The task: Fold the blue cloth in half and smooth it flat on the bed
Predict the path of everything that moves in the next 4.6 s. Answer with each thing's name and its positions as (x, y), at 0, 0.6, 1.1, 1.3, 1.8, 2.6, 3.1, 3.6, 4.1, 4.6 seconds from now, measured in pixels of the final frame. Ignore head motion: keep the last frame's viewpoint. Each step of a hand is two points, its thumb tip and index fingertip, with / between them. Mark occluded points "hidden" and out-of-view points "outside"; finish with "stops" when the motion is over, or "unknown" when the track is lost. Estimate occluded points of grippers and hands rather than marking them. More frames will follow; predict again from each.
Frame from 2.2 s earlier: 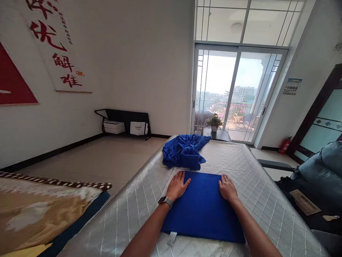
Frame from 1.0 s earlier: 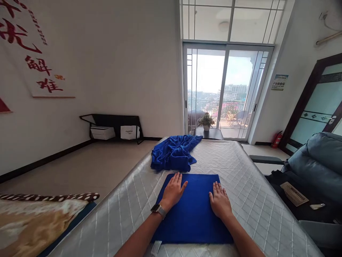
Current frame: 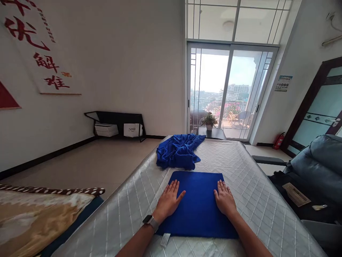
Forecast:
left hand: (185, 194)/(179, 183) (181, 194)/(176, 183) (186, 194)/(181, 182) (207, 206)/(204, 192) (209, 203)/(206, 190) (180, 207)/(177, 192) (181, 207)/(178, 191) (227, 234)/(226, 210) (178, 229)/(177, 207) (175, 230)/(172, 208)
right hand: (215, 192)/(219, 182) (215, 194)/(218, 184) (215, 202)/(219, 191) (216, 202)/(220, 191) (217, 202)/(220, 191) (221, 205)/(224, 193) (215, 220)/(221, 205) (219, 225)/(218, 209) (218, 221)/(222, 206) (217, 214)/(221, 200)

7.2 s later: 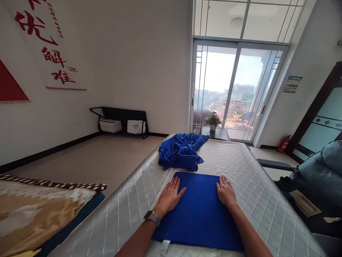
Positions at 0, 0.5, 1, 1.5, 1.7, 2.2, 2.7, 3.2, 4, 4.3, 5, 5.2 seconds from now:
left hand: (185, 190)/(179, 179) (196, 190)/(190, 179) (220, 187)/(217, 179) (187, 182)/(183, 174) (187, 182)/(181, 174) (186, 182)/(181, 174) (186, 183)/(182, 174) (214, 189)/(210, 179) (189, 189)/(184, 179) (188, 189)/(183, 179) unknown

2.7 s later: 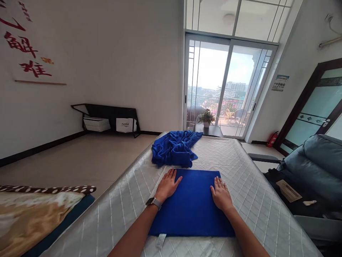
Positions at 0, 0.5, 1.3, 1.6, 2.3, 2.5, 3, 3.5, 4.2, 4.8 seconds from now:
left hand: (181, 178)/(176, 171) (208, 183)/(204, 174) (184, 184)/(178, 175) (183, 184)/(177, 175) unknown
right hand: (212, 187)/(215, 179) (214, 188)/(217, 179) (213, 187)/(216, 178) (212, 187)/(215, 179) (211, 194)/(216, 184) (211, 194)/(215, 184) (213, 195)/(217, 185) (216, 199)/(214, 188) (213, 195)/(216, 185) (215, 209)/(218, 195)

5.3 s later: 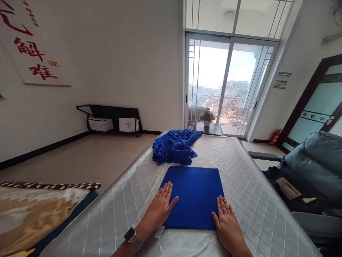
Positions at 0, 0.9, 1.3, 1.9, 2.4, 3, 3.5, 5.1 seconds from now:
left hand: (178, 201)/(174, 185) (174, 226)/(174, 203) (167, 227)/(165, 204) (162, 221)/(162, 213) (216, 204)/(215, 190) (187, 187)/(184, 177) (173, 189)/(169, 178) (223, 169)/(225, 167)
right hand: (212, 213)/(217, 199) (213, 214)/(217, 200) (213, 215)/(217, 201) (211, 187)/(216, 178) (215, 190)/(215, 180) (213, 187)/(217, 178) (212, 187)/(216, 179) (216, 180)/(216, 171)

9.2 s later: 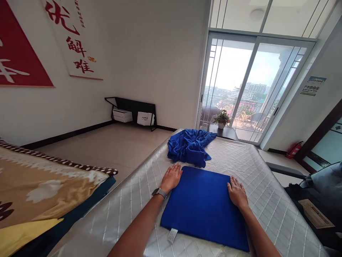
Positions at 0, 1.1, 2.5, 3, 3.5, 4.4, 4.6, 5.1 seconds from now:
left hand: (181, 173)/(181, 166) (183, 171)/(184, 166) (193, 199)/(190, 184) (192, 200)/(189, 185) (214, 215)/(215, 196) (183, 225)/(182, 202) (182, 225)/(181, 202) (189, 226)/(186, 203)

